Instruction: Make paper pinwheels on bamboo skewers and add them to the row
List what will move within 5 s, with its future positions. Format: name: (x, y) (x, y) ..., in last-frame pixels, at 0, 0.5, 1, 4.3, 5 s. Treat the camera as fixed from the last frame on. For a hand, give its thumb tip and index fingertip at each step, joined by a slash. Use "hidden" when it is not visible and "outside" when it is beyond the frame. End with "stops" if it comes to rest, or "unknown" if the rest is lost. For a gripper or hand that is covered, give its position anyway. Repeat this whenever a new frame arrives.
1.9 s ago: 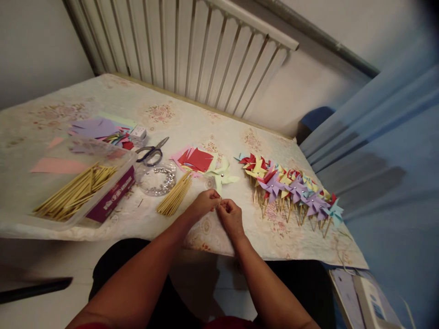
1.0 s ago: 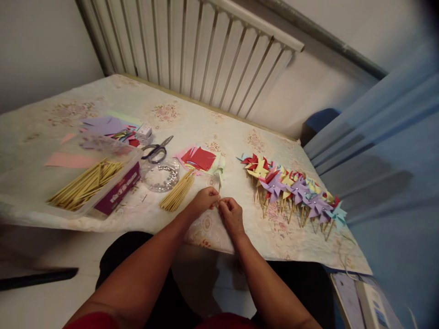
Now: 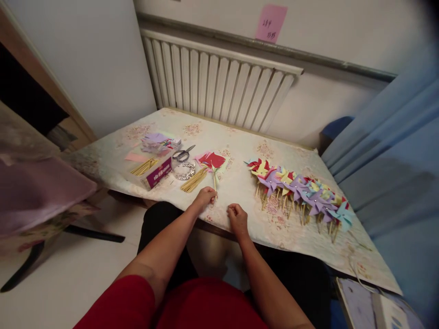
right hand: (229, 209)/(228, 208) (230, 212)/(228, 212) (230, 212)/(227, 212) (193, 180)/(193, 183) (199, 181)/(196, 183)

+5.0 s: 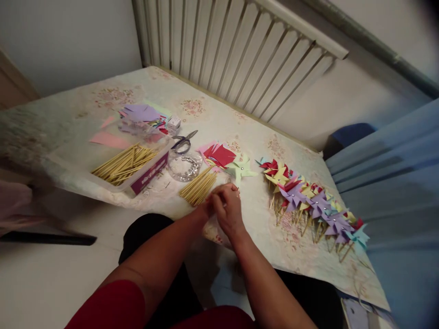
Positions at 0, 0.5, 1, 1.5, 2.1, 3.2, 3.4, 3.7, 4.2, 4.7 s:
pale green paper pinwheel on a stick: hidden (244, 170) (250, 170) (252, 172) (255, 175) (255, 176) (255, 176) (255, 178) (246, 182) (241, 182)
single bamboo skewer: hidden (261, 204) (273, 186) (269, 184) (271, 182) (268, 185) (268, 185) (266, 187) (259, 191) (253, 193)
right hand: (215, 194)/(208, 194) (259, 208)/(254, 206) (283, 196)/(277, 191) (280, 189)/(273, 186) (277, 188)/(269, 185) (272, 187)/(266, 186) (270, 187)/(265, 187) (269, 189)/(264, 189) (265, 193)/(259, 193) (258, 195)/(253, 195)

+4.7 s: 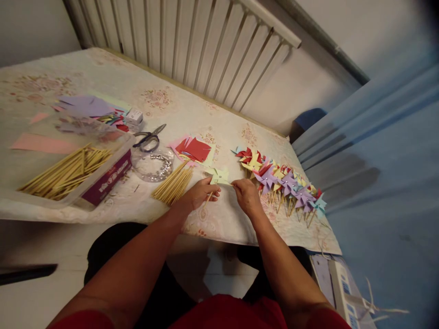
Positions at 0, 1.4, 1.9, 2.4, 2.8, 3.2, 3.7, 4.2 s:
single bamboo skewer: (230, 184) (228, 185) (230, 184) (231, 184) (234, 185) (237, 185) (238, 187) hidden
right hand: (235, 185)/(230, 186) (232, 187)/(227, 188) (235, 185)/(230, 187) (237, 186)/(231, 186) (240, 187)/(235, 188) (244, 191)/(241, 192) (240, 194)/(240, 194) unknown

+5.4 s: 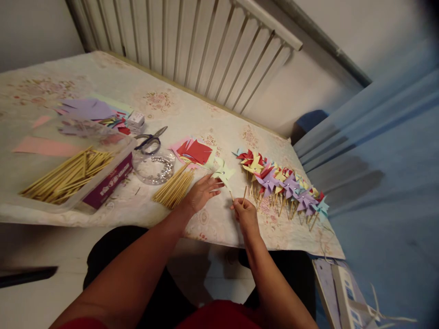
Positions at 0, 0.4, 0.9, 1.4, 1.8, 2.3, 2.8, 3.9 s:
left hand: (217, 180)/(219, 175) (219, 185)/(219, 177) (220, 187)/(219, 178) (223, 188)/(220, 180) (222, 187)/(219, 180) (222, 188)/(220, 180) (215, 178)/(218, 179) (225, 193)/(221, 191)
right hand: (233, 200)/(232, 205) (231, 203)/(232, 207) (234, 203)/(235, 206) (234, 203)/(235, 205) (233, 204)/(234, 206) (234, 204)/(236, 205) (243, 200)/(245, 202) (226, 197)/(226, 201)

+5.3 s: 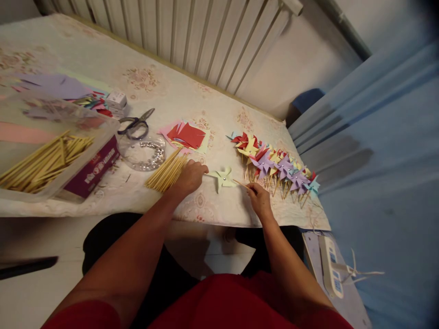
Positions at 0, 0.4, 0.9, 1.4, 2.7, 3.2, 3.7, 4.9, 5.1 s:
single bamboo skewer: (241, 185) (241, 187) (243, 183) (241, 190) (234, 193) (233, 192) (233, 192) (244, 187) (245, 185)
left hand: (202, 171)/(208, 175) (206, 175)/(206, 175) (201, 173)/(204, 178) (205, 174)/(208, 176) (222, 192)/(224, 185) (224, 192)/(225, 186) (224, 191)/(224, 186) (204, 179)/(204, 181) (204, 183)/(203, 185)
right hand: (248, 189)/(245, 190) (248, 192)/(244, 191) (249, 189)/(245, 188) (249, 193)/(244, 194) (245, 197)/(238, 195) (244, 198)/(237, 195) (244, 197)/(237, 195) (251, 195)/(247, 192) (252, 194)/(247, 191)

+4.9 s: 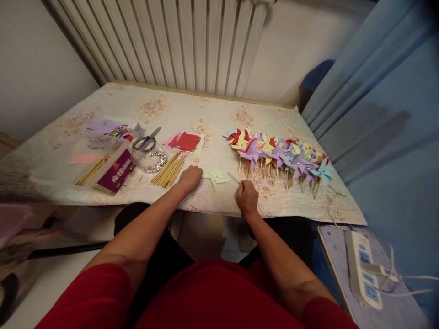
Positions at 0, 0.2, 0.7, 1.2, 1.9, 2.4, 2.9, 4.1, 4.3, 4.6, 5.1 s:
pale green paper pinwheel on a stick: (215, 177) (213, 176) (205, 157) (199, 151) (198, 150) (201, 153) (198, 150) (200, 152) (200, 152) (200, 152) (209, 150)
single bamboo skewer: (235, 179) (237, 178) (234, 178) (233, 179) (212, 176) hidden hidden hidden hidden hidden hidden
right hand: (243, 186)/(239, 184) (243, 185)/(240, 183) (241, 185)/(239, 183) (239, 185)/(238, 183) (217, 178)/(215, 178) unknown

